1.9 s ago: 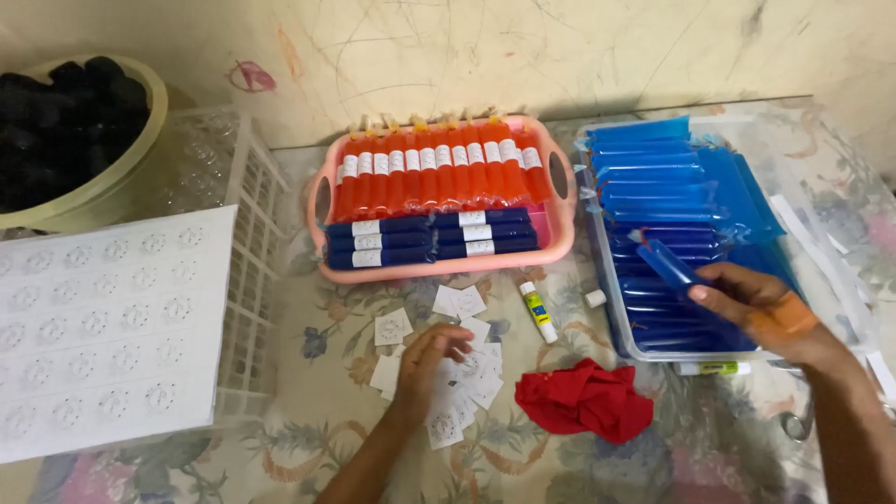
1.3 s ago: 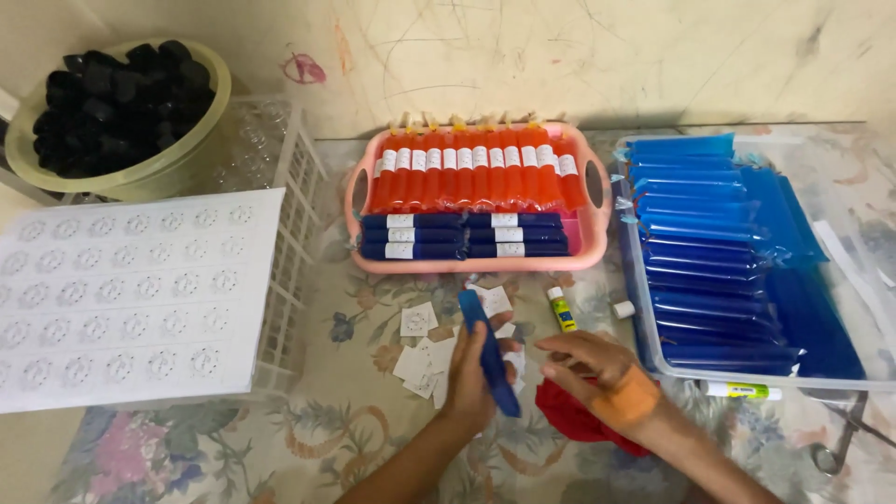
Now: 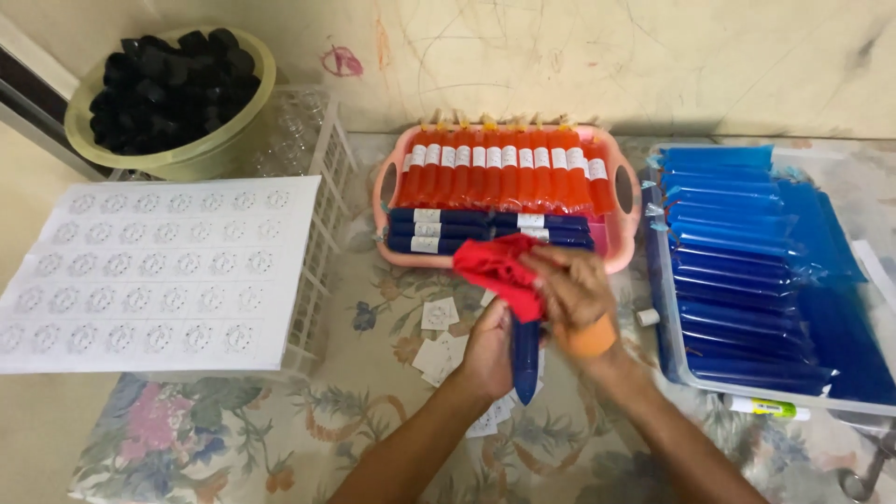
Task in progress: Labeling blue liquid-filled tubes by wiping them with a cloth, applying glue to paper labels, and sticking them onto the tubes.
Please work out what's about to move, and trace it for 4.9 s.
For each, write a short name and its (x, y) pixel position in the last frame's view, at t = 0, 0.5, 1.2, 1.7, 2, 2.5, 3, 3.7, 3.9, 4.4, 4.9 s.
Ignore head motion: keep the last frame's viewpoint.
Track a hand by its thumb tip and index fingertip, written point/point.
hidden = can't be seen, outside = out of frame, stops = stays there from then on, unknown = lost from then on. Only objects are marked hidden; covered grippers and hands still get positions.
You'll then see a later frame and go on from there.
blue liquid-filled tube: (525, 344) (517, 365) (507, 302) (484, 295) (509, 374) (484, 318) (500, 327) (530, 333) (537, 340) (548, 354) (548, 354)
red cloth: (501, 273) (509, 313) (482, 368) (477, 359) (495, 320) (571, 443) (580, 438) stops
left hand: (513, 288)/(536, 290) (499, 299)/(531, 319) (501, 282)/(527, 266) (496, 290)/(511, 268) (501, 291)/(513, 266) (478, 289)/(495, 268) (497, 302)/(505, 274) (527, 324)/(520, 278) (499, 311)/(500, 276) (485, 307)/(490, 279) (526, 327)/(523, 296)
right hand: (497, 309)/(487, 304) (530, 302)/(525, 304) (507, 377)/(490, 366) (494, 383)/(479, 366) (527, 293)/(511, 277) (582, 440)/(578, 432) (525, 373)/(516, 336) (546, 380)/(550, 344) (557, 376)/(560, 349) (506, 345)/(503, 323) (539, 310)/(539, 280)

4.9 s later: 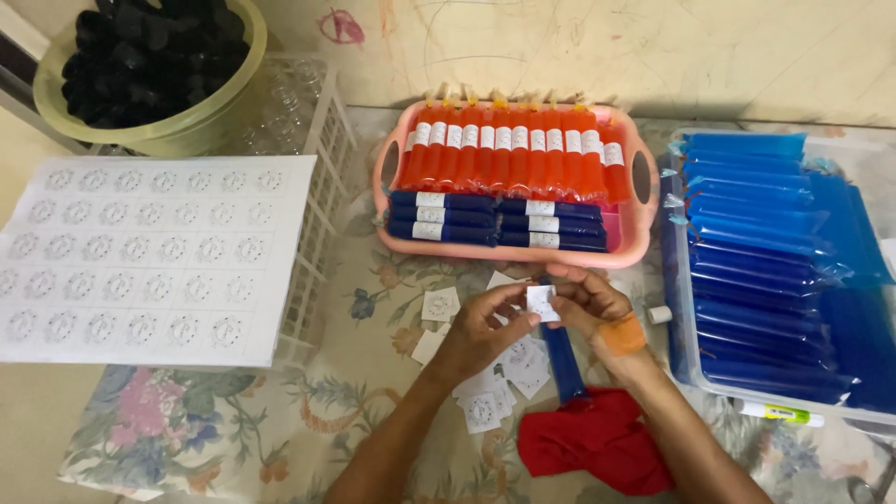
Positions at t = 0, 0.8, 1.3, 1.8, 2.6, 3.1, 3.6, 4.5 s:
small white paper label: (542, 302) (547, 301) (515, 284) (513, 282) (586, 299) (596, 291) stops
uncapped yellow and white glue stick: hidden hidden (595, 321) (587, 295) (669, 332) (654, 319) (643, 319) (661, 306)
left hand: (537, 319)/(534, 285) (535, 311)/(544, 292) (511, 291)/(512, 280) (508, 289)/(509, 285) (588, 311)/(598, 291) (601, 305)/(620, 277) (596, 300)/(617, 272) (594, 297)/(614, 262)
right hand: (551, 300)/(551, 269) (552, 303)/(558, 269) (581, 287)/(586, 273) (577, 304)/(586, 277) (641, 338)/(688, 324) (625, 323)/(675, 314) (618, 328)/(666, 310) (636, 309)/(689, 297)

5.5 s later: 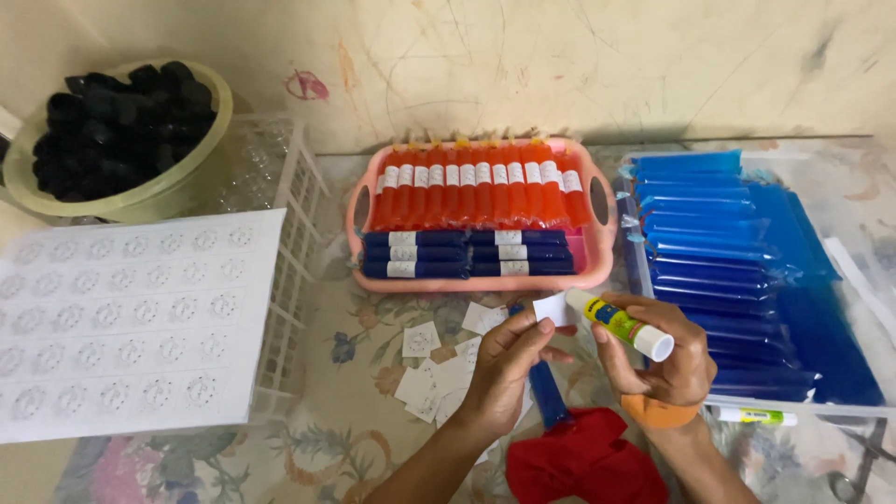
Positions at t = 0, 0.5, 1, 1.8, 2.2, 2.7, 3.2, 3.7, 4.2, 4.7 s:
small white paper label: (552, 309) (558, 312) (546, 301) (539, 293) (544, 293) (555, 297) (559, 299) (554, 303) stops
uncapped yellow and white glue stick: (617, 323) (621, 315) (606, 327) (584, 333) (590, 331) (580, 335) (584, 330) (598, 319) (594, 322) (585, 325)
left hand: (551, 323)/(569, 314) (553, 325)/(570, 316) (538, 317)/(552, 296) (527, 311)/(548, 294) (489, 302)/(551, 277) (499, 306)/(560, 282) (502, 308)/(569, 289) (531, 317)/(561, 291) stops
right hand: (598, 332)/(641, 312) (601, 320)/(641, 305) (588, 333)/(622, 316) (568, 338)/(595, 323) (575, 334)/(602, 316) (563, 338)/(589, 321) (567, 336)/(605, 318) (583, 325)/(618, 309) (580, 328)/(610, 309) (569, 333)/(611, 314)

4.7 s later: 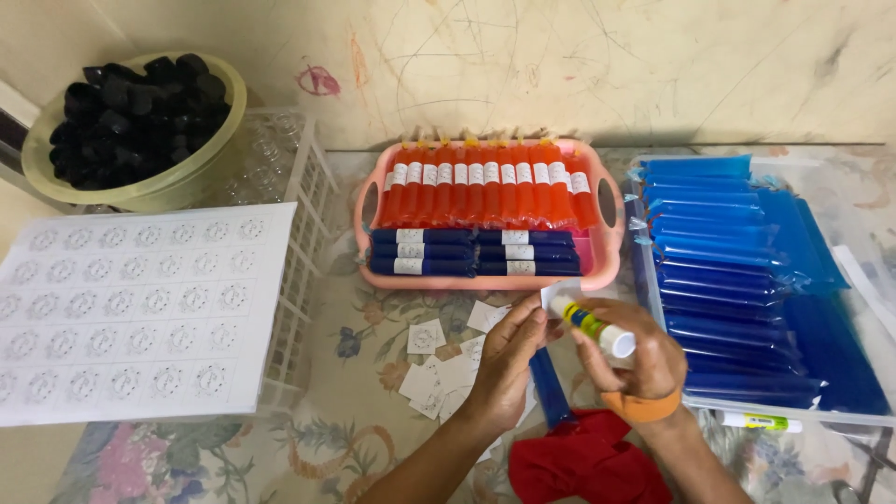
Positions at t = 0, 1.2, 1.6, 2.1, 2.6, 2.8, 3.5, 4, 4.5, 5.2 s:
uncapped yellow and white glue stick: (591, 325) (622, 308) (616, 310) (597, 321) (600, 320) (591, 323) (598, 322) (609, 318) (601, 320) (581, 328)
left hand: (542, 314)/(566, 288) (542, 314)/(549, 288) (540, 312)/(554, 287) (538, 311)/(555, 279) (518, 310)/(568, 285) (514, 309)/(571, 286) (547, 317)/(565, 292) (560, 324)/(581, 308) (542, 314)/(559, 287) (512, 306)/(561, 284)
right hand: (575, 332)/(618, 314) (604, 309)/(638, 295) (600, 312)/(631, 296) (582, 327)/(609, 304) (583, 327)/(612, 308) (575, 332)/(602, 309) (582, 331)/(611, 308) (592, 321)/(624, 304) (588, 327)/(620, 302) (568, 337)/(589, 316)

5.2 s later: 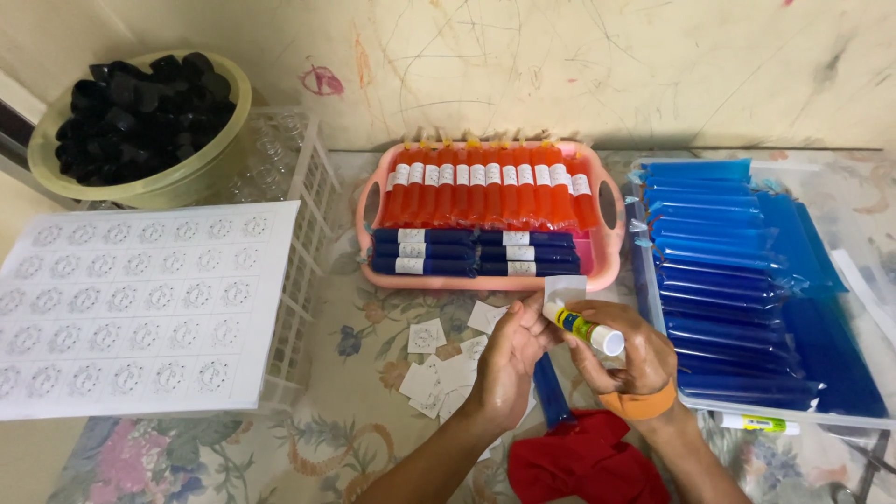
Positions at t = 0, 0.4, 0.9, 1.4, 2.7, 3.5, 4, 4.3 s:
small white paper label: (564, 294) (557, 299) (567, 307) (553, 295) (561, 296) (564, 330) (578, 307) (582, 301)
uncapped yellow and white glue stick: (582, 328) (593, 328) (612, 316) (597, 318) (580, 357) stops
left hand: (514, 305)/(562, 283) (542, 311)/(560, 298) (551, 322)/(557, 300) (536, 311)/(546, 288) (553, 322)/(564, 282) (562, 342)/(593, 305) (536, 335)/(528, 343) (554, 347)/(512, 355)
right hand: (569, 336)/(590, 315) (582, 336)/(602, 316) (598, 322)/(627, 305) (584, 327)/(606, 305) (584, 315)/(569, 297) (572, 329)/(571, 322) (593, 314)/(595, 315) (599, 307)/(602, 308)

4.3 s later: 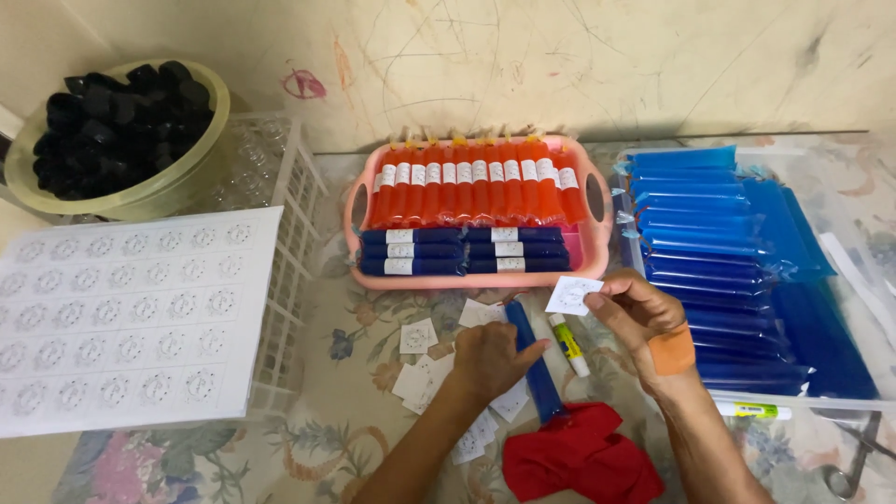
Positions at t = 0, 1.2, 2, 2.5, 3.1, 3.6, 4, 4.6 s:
blue liquid-filled tube: (535, 361) (489, 319) (463, 332) (470, 327) (449, 323) (456, 328) (438, 329) (453, 329)
small white paper label: (573, 295) (572, 294) (562, 305) (546, 322) stops
left hand: (548, 343)/(506, 352) (502, 295)/(513, 267) (521, 305)/(527, 258) (522, 306)/(533, 264) (511, 293)/(527, 258) (516, 300)/(531, 260) (507, 301)/(532, 262) (530, 313)/(531, 262)
right hand: (590, 302)/(593, 302) (587, 299)/(591, 298) (576, 313)/(581, 308) (551, 328)/(552, 323) (565, 326)/(567, 319) (560, 326)/(563, 321) (555, 324)/(558, 318) (558, 322)/(560, 313)

